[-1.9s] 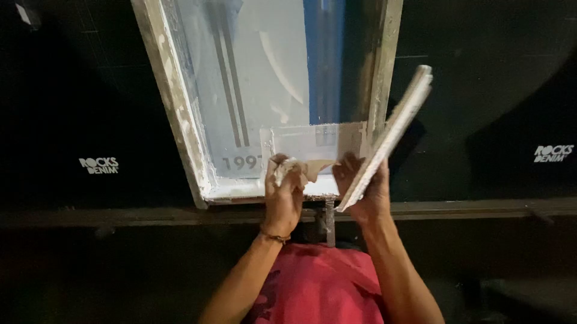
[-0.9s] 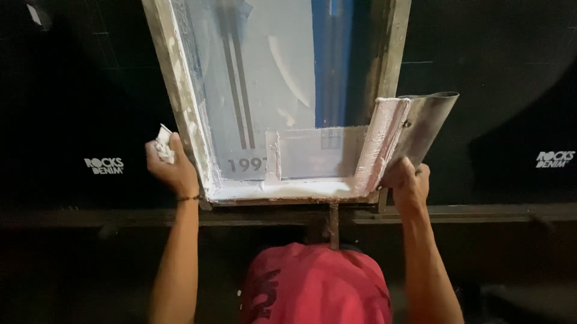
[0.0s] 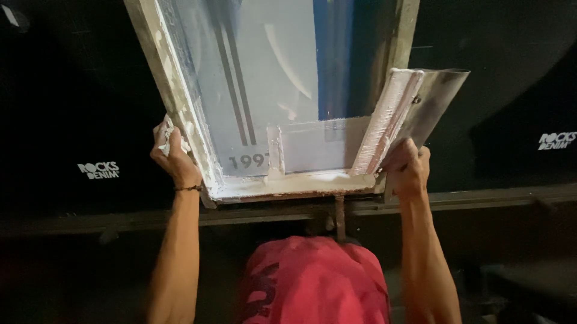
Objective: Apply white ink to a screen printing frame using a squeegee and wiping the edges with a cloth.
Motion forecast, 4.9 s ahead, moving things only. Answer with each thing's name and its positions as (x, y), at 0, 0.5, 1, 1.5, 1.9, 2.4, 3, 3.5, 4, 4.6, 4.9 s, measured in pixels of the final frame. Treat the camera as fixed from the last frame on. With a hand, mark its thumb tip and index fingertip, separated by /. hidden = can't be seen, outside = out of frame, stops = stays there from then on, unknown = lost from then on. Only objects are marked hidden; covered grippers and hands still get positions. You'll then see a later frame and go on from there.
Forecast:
metal squeegee with red blade: (408, 121) (404, 119) (399, 120) (352, 143) (324, 171) (323, 171) (327, 156) (329, 175) (327, 165) (327, 188) (326, 196)
crumpled white cloth: (169, 136) (166, 138) (168, 135) (172, 152) (287, 179) (283, 175) (284, 160) (287, 206) (285, 195) (288, 221) (289, 229)
left hand: (176, 125)/(165, 120) (171, 131)/(163, 130) (175, 125)/(160, 129) (193, 136)/(190, 144) (298, 182)/(292, 161) (279, 179)/(283, 163) (286, 157)/(286, 140) (284, 193)/(289, 181) (285, 180)/(288, 169) (287, 202)/(291, 195) (289, 208)/(291, 202)
right hand: (386, 146)/(389, 169) (395, 136)/(391, 166) (394, 137)/(391, 166) (370, 157)/(386, 163) (338, 166)/(360, 167) (339, 172)/(355, 167) (343, 143)/(365, 143) (351, 170)/(355, 179) (359, 156)/(361, 169) (350, 179)/(351, 187) (349, 190)/(351, 197)

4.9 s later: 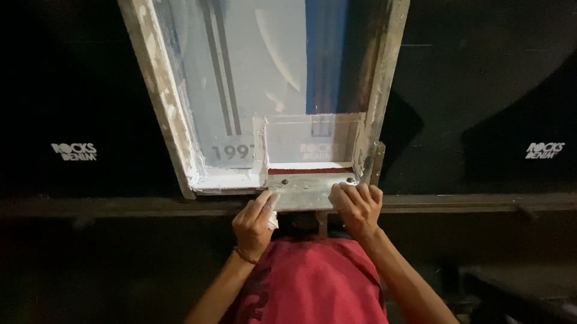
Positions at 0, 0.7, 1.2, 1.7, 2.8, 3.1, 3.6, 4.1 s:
screen printing frame: (269, 72) (269, 72) (269, 72) (269, 60) (265, 67) stops
metal squeegee with red blade: (312, 189) (310, 195) (344, 150) (384, 138) (393, 126) stops
crumpled white cloth: (272, 221) (266, 222) (178, 175) (157, 140) (157, 148) (154, 147) (156, 145) (160, 146)
left hand: (274, 199)/(276, 193) (268, 207)/(274, 196) (190, 159)/(180, 151) (165, 131)/(160, 120) (163, 136)/(155, 125) (161, 134)/(152, 123) (165, 134)/(158, 123) (166, 136)/(159, 121)
right hand: (335, 184)/(337, 191) (329, 191)/(335, 199) (368, 165)/(376, 171) (379, 152)/(381, 170) (382, 141)/(384, 160) (380, 135)/(381, 159) (388, 138)/(382, 162) (387, 141)/(387, 166)

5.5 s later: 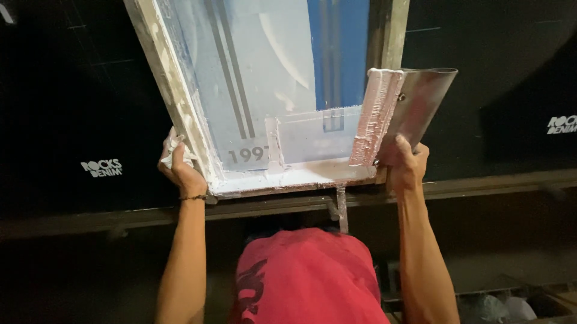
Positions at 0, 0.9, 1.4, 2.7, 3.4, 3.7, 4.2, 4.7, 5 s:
metal squeegee with red blade: (398, 117) (320, 161) (321, 164) (322, 149) (323, 158) (325, 154) (327, 190) (325, 196) (323, 200)
crumpled white cloth: (176, 152) (265, 170) (286, 170) (281, 180) (282, 189) (282, 187) (286, 222) (285, 227) (283, 229)
left hand: (184, 138)/(173, 130) (286, 165)/(272, 140) (291, 169)/(286, 157) (285, 163)/(283, 153) (280, 170)/(285, 163) (283, 165)/(286, 160) (288, 201)/(292, 195) (287, 208)/(292, 200) (287, 212)/(291, 203)
right hand: (395, 135)/(395, 156) (343, 154)/(358, 157) (345, 158)/(359, 153) (357, 140)/(354, 144) (360, 147)/(359, 157) (359, 141)/(358, 153) (352, 184)/(353, 188) (350, 192)/(350, 194) (351, 193)/(352, 198)

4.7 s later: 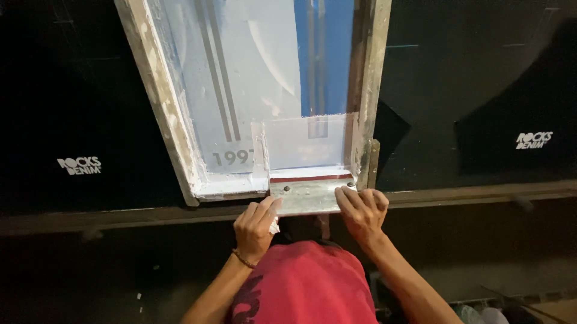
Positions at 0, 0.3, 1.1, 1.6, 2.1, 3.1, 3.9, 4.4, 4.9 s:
screen printing frame: (264, 76) (264, 76) (264, 76) (264, 76) (264, 76) (255, 60) (254, 74) (260, 77) (260, 74)
metal squeegee with red blade: (314, 195) (312, 200) (335, 157) (365, 137) (388, 130) (387, 115) (388, 113) (391, 118) (387, 120)
crumpled white cloth: (274, 226) (272, 228) (249, 187) (234, 191) (137, 160) (150, 144) (148, 146) (150, 144) (153, 143)
left hand: (276, 206)/(281, 198) (276, 211)/(280, 201) (267, 176)/(259, 169) (229, 175)/(233, 173) (150, 145)/(151, 140) (151, 134)/(147, 121) (150, 137)/(145, 119) (157, 135)/(151, 115) (156, 134)/(151, 115)
right hand: (338, 191)/(339, 194) (340, 193)/(340, 197) (356, 173)/(373, 171) (368, 156)/(382, 178) (383, 151)/(387, 161) (381, 134)/(383, 155) (385, 139)/(380, 128) (384, 140)/(384, 159) (381, 142)/(383, 157)

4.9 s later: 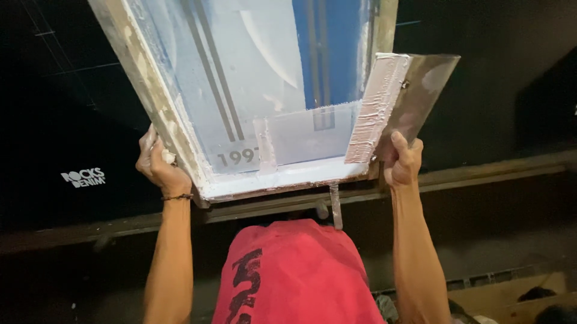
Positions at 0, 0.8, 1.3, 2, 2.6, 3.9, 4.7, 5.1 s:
metal squeegee with red blade: (398, 108) (393, 113) (387, 116) (312, 156) (308, 166) (322, 155) (319, 150) (321, 171)
crumpled white cloth: (161, 150) (164, 152) (148, 154) (255, 165) (263, 172) (281, 186) (277, 178) (280, 197)
left hand: (164, 141)/(158, 123) (164, 141)/(157, 122) (135, 141)/(130, 127) (271, 160)/(269, 132) (268, 171)/(268, 161) (281, 175)/(286, 165) (277, 165)/(282, 156) (279, 189)/(286, 178)
right hand: (394, 132)/(397, 147) (388, 134)/(393, 151) (383, 137)/(388, 146) (329, 153)/(348, 153) (329, 166)/(337, 156) (350, 152)/(349, 151) (351, 144)/(351, 149) (349, 166)/(347, 166)

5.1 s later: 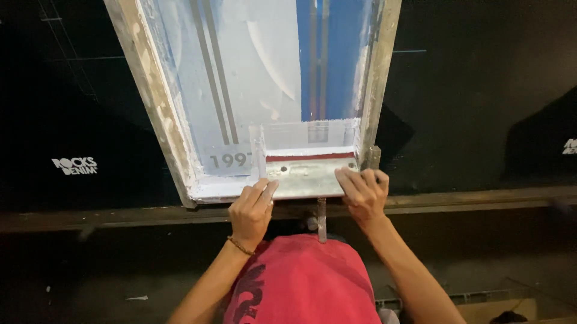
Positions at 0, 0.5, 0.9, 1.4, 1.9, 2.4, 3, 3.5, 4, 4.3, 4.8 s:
screen printing frame: (263, 79) (263, 79) (263, 79) (263, 79) (263, 79) (242, 65) stops
metal squeegee with red blade: (312, 176) (311, 195) (311, 199) (309, 200) (359, 141) (383, 127) (384, 123) (381, 123) (381, 117) stops
crumpled white cloth: (269, 199) (271, 220) (266, 221) (258, 224) (138, 176) (140, 141) (145, 149) (143, 147) (141, 148) (136, 146) (135, 144)
left hand: (269, 191)/(277, 181) (272, 210)/(278, 200) (271, 211)/(277, 203) (278, 209)/(274, 198) (145, 155)/(146, 171) (143, 131)/(142, 120) (145, 131)/(137, 117) (141, 130)/(133, 115) (141, 129)/(134, 112) (141, 127)/(133, 111) (137, 127)/(129, 109)
right hand: (341, 174)/(339, 174) (336, 194)/(334, 193) (335, 199)/(333, 198) (338, 196)/(346, 197) (358, 162)/(370, 158) (375, 143)/(375, 161) (379, 141)/(381, 161) (386, 145)/(391, 165) (383, 140)/(387, 160) (385, 145)/(384, 130) (381, 141)/(384, 162)

